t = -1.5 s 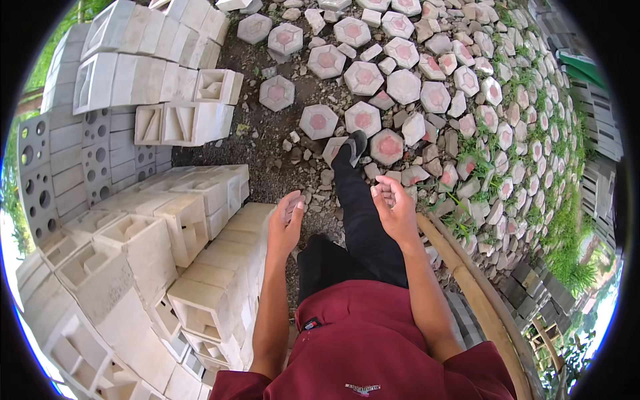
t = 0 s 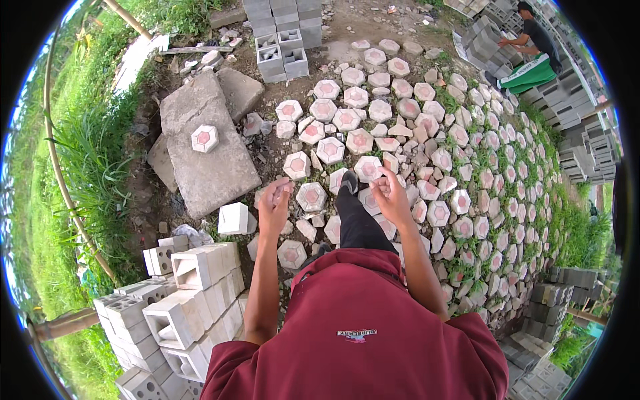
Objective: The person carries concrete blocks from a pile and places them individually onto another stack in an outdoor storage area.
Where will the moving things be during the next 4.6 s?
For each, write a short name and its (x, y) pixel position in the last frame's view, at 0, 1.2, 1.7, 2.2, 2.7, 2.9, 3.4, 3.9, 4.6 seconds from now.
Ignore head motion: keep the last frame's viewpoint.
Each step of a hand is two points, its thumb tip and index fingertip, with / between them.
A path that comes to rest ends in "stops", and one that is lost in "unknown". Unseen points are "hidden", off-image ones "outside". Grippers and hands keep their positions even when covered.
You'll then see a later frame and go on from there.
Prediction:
light grey concrete block with star pattern: hidden outside outside outside outside outside outside outside (308, 7)
left hand: (287, 189)/(287, 180) (286, 20)/(285, 21) outside outside outside outside/(248, 4) outside/(250, 2) (281, 0)/(277, 7) (326, 2)/(330, 12)
right hand: (371, 185)/(379, 169) (329, 9)/(330, 6) outside outside outside outside outside outside (286, 2)/(283, 15)

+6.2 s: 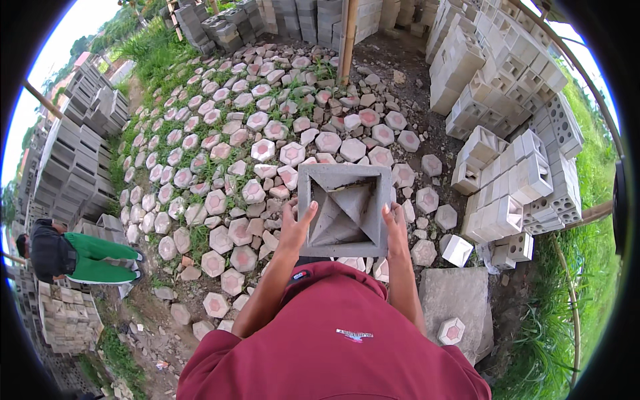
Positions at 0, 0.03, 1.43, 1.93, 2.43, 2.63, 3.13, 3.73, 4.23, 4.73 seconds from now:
light grey concrete block with star pattern: (344, 210) (344, 201) (288, 24) (269, 19) (239, 17) (240, 15) (245, 2) outside (238, 1) (237, 5)
left hand: (316, 202)/(300, 199) (316, 196)/(301, 194) (274, 35)/(266, 48) (258, 31)/(252, 39) (229, 29)/(226, 33) (230, 26)/(228, 30) (238, 10)/(236, 13) (241, 6)/(241, 8) (232, 8)/(231, 10) (230, 12)/(230, 14)
right hand: (385, 205)/(389, 199) (385, 198)/(389, 193) (304, 28)/(313, 35) (284, 26)/(292, 27) (254, 23)/(261, 25) (253, 20)/(260, 22) (257, 7)/(264, 8) (256, 1)/(265, 3) (247, 3)/(254, 5) (245, 7)/(251, 9)

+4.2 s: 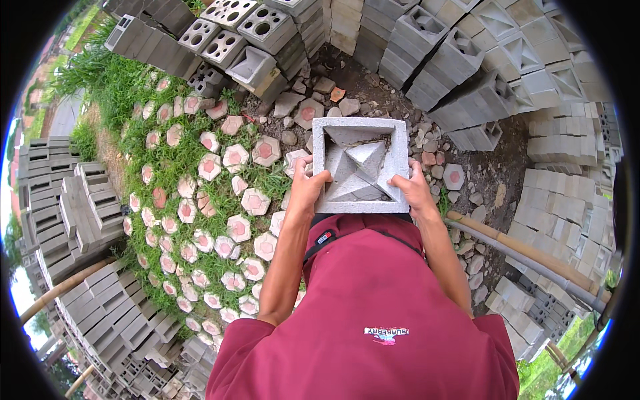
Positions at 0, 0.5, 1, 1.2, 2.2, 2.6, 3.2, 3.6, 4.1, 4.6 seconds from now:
light grey concrete block with star pattern: (360, 165) (343, 152) (351, 128) (359, 117) (342, 63) (339, 68) (346, 69) (339, 63) (334, 55) (336, 52)
left hand: (329, 175)/(318, 159) (315, 169)/(307, 157) (328, 144)/(321, 138) (337, 129)/(331, 123) (325, 66)/(323, 62) (323, 71)/(321, 68) (333, 69)/(333, 65) (326, 61)/(324, 57) (321, 52)/(320, 48) (320, 63)/(320, 55)
right hand: (391, 178)/(401, 161) (373, 168)/(382, 156) (370, 144)/(377, 142) (376, 133)/(383, 133) (355, 81)/(364, 88) (350, 81)/(358, 85) (355, 78)/(364, 81) (348, 71)/(356, 74) (340, 64)/(347, 67) (340, 66)/(349, 70)

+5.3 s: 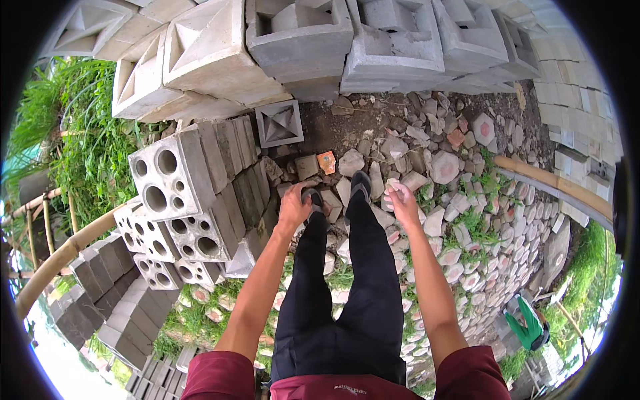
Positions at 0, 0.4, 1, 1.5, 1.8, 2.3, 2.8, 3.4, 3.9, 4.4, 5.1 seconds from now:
left hand: (308, 196)/(304, 182) (348, 216)/(353, 199) (429, 291)/(440, 279) (470, 359)/(476, 351) (482, 363)/(487, 356) (513, 342)/(515, 338) (533, 327)/(533, 323) (543, 326)/(543, 323) (544, 328)/(544, 326) (547, 329)/(547, 328) (545, 333)/(545, 332)
right hand: (390, 188)/(391, 184) (405, 231)/(406, 221) (436, 316)/(437, 307) (447, 376)/(448, 369) (453, 385)/(453, 380) (489, 366)/(487, 364) (512, 350)/(510, 349) (532, 344)/(530, 342) (535, 342)/(533, 341) stops

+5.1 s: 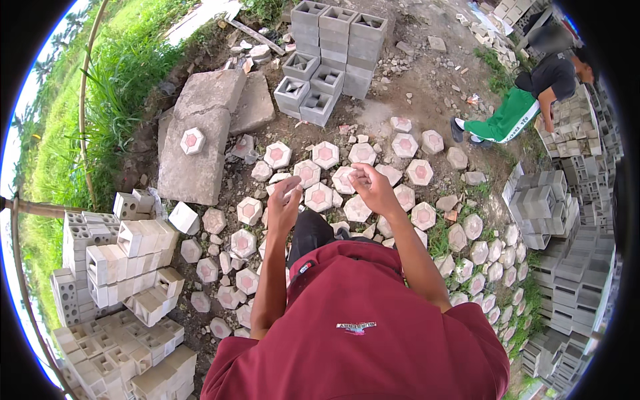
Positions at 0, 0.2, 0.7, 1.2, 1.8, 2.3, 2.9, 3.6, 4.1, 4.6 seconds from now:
darker grey concrete block with dirty star pattern: (369, 27) (369, 27) (369, 27) (369, 27) (369, 27) (369, 27) (367, 34) (377, 34) (378, 41) (396, 70)
left hand: (299, 186)/(298, 178) (302, 156)/(303, 151) (293, 64)/(294, 63) (317, 49)/(319, 49) (370, 22)/(366, 24) (366, 25)/(357, 34) (371, 40)/(353, 47) (384, 45)/(374, 49) (394, 51)/(384, 55) (418, 76)/(416, 89)
right hand: (352, 179)/(355, 168) (357, 150)/(361, 142) (336, 64)/(342, 64) (360, 44)/(363, 46) (387, 22)/(387, 25) (379, 13)/(381, 13) (372, 29)/(369, 23) (380, 24)/(375, 22) (376, 29)/(364, 27) (383, 57)/(368, 59)

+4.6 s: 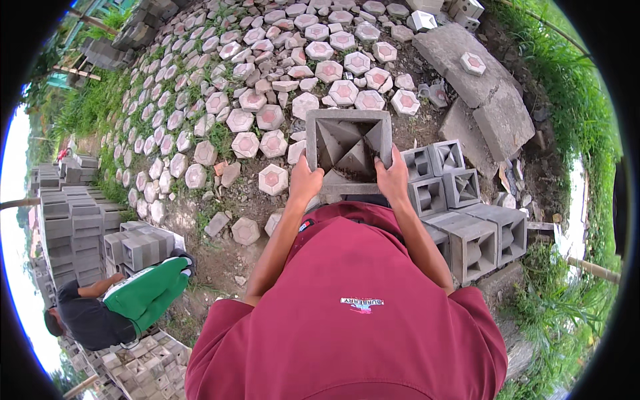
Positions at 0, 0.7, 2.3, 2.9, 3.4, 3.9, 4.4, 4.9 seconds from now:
darker grey concrete block with dirty star pattern: (349, 151) (294, 59) (159, 30) (148, 18) (136, 19) (136, 15) (129, 16) (130, 15)
left hand: (317, 170)/(309, 151) (277, 82)/(263, 75) (150, 43)/(148, 46) (141, 29)/(139, 31) (128, 29)/(128, 30) (129, 24)/(129, 26) (123, 24)/(123, 26) (122, 22)/(124, 22)
right hand: (379, 159)/(394, 142) (318, 50)/(324, 41) (169, 18)/(173, 15) (156, 8)/(159, 6) (143, 11)/(146, 8) (142, 8)/(147, 4) (134, 10)/(139, 7) (134, 11)/(138, 8)

